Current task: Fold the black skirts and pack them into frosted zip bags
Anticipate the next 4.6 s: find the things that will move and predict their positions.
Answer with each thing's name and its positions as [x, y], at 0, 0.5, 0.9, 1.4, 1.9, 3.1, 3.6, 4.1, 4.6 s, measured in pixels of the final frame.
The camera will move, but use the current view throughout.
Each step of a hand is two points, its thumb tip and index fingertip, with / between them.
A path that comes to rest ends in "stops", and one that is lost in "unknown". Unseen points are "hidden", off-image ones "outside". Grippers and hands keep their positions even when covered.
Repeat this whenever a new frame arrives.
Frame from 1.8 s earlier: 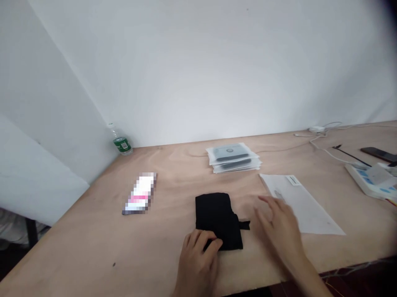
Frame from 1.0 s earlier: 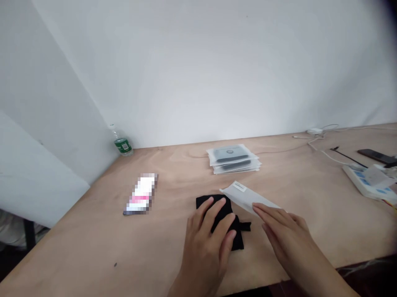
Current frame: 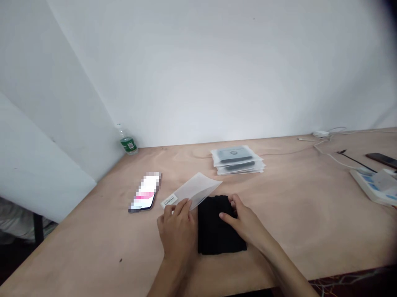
black skirt: [219, 224] [231, 228] [235, 217] [227, 204] [223, 214] [223, 214] [223, 214] [218, 216] [236, 153]
frosted zip bag with barcode label: [192, 191] [204, 191] [209, 193] [221, 205] [222, 214] [217, 218] [224, 217] [216, 220] [234, 154]
left hand: [186, 210]/[192, 201] [197, 210]/[203, 196] [214, 220]/[222, 198] [229, 239]/[241, 219] [202, 248]/[212, 246] [199, 246]/[205, 244] [185, 247]/[191, 249] [175, 246]/[183, 244] [232, 234]/[218, 201]
right hand: [223, 213]/[226, 204] [235, 211]/[229, 208] [236, 203]/[230, 198] [225, 212]/[220, 206] [236, 239]/[228, 238] [213, 236]/[206, 211] [194, 252]/[192, 250] [259, 241]/[252, 237] [217, 220]/[215, 199]

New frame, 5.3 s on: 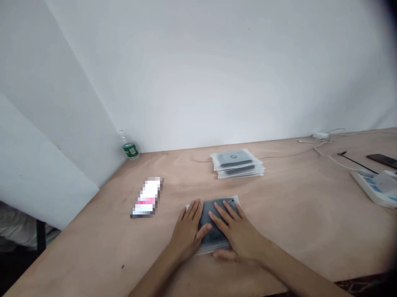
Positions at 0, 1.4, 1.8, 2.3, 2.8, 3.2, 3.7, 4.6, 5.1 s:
black skirt: [213, 223] [213, 223] [213, 223] [213, 223] [213, 223] [213, 223] [213, 223] [213, 223] [233, 155]
frosted zip bag with barcode label: [213, 224] [213, 224] [213, 224] [213, 224] [213, 224] [213, 224] [213, 224] [213, 224] [234, 157]
left hand: [210, 223]/[205, 204] [208, 210]/[213, 201] [208, 211]/[213, 200] [209, 211]/[213, 201] [208, 211]/[213, 200] [209, 211]/[213, 201] stops
right hand: [217, 249]/[210, 213] [217, 210]/[205, 200] [219, 211]/[206, 199] [220, 211]/[207, 199] [220, 212]/[207, 199] [219, 211]/[206, 199] [220, 211]/[207, 199] [219, 199]/[214, 193] [246, 164]/[248, 167]

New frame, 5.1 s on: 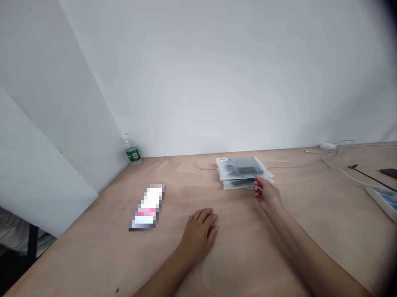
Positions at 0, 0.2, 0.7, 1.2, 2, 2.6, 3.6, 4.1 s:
black skirt: [243, 167] [246, 170] [226, 265] [214, 250] [242, 264] [251, 260] [218, 259] [215, 253]
frosted zip bag with barcode label: [242, 167] [246, 170] [230, 265] [219, 253] [242, 265] [251, 262] [314, 238] [320, 245]
left hand: [216, 229]/[220, 219] [214, 225]/[217, 216] [213, 213]/[212, 223] [199, 207]/[194, 217] [215, 243]/[214, 246] [244, 250]/[237, 241] [192, 256]/[202, 230] [199, 280]/[198, 261]
right hand: [256, 176]/[258, 180] [262, 178]/[263, 178] [228, 227]/[226, 225] [227, 217]/[233, 223] [268, 224]/[274, 235] [271, 249]/[263, 241] [288, 251]/[282, 229] outside/[209, 263]

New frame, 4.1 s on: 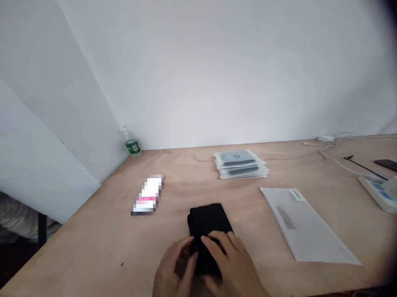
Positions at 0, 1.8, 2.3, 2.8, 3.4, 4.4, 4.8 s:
black skirt: [210, 233] [212, 254] [213, 254] [214, 248] [216, 245] stops
right hand: [213, 270]/[204, 241] [302, 257]/[301, 268] [275, 265]/[264, 263] [262, 216]/[254, 199] [234, 254]/[235, 221] [233, 253]/[232, 218] [233, 254]/[231, 219]

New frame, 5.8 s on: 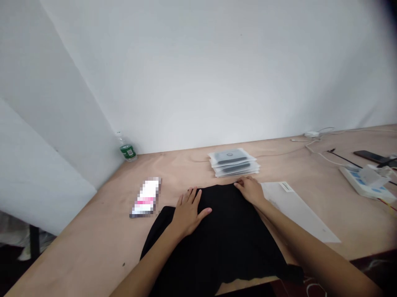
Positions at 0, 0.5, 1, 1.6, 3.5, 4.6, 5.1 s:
frosted zip bag with ROCKBROS logo: [231, 157] [231, 157] [231, 157] [231, 157] hidden [235, 262] [209, 224]
black skirt: [231, 156] [231, 156] [231, 156] [231, 156] hidden [235, 264] [209, 224]
right hand: [237, 183]/[239, 181] [237, 180]/[239, 178] [206, 196]/[209, 186] [222, 193]/[229, 181] unknown

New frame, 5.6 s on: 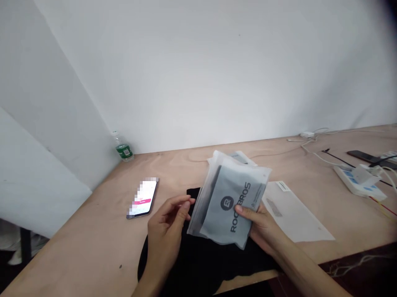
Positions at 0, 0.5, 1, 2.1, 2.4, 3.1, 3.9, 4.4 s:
frosted zip bag with ROCKBROS logo: [228, 202] [217, 214] [289, 183] [301, 209] stops
black skirt: [230, 204] [216, 215] [190, 192] [229, 217] [222, 226] [207, 233] [216, 232] [217, 231]
left hand: [190, 205]/[190, 199] [208, 222]/[208, 211] [185, 203]/[180, 197] [235, 233]/[229, 199] [202, 218]/[191, 195] [172, 242]/[163, 227] [193, 189]/[191, 190] [189, 195]/[186, 194]
right hand: [237, 207]/[232, 194] [232, 214]/[225, 200] [303, 176]/[299, 182] [239, 211]/[229, 205] [244, 202]/[237, 196] [257, 216]/[255, 193] [241, 184]/[239, 179] [243, 190]/[246, 186]

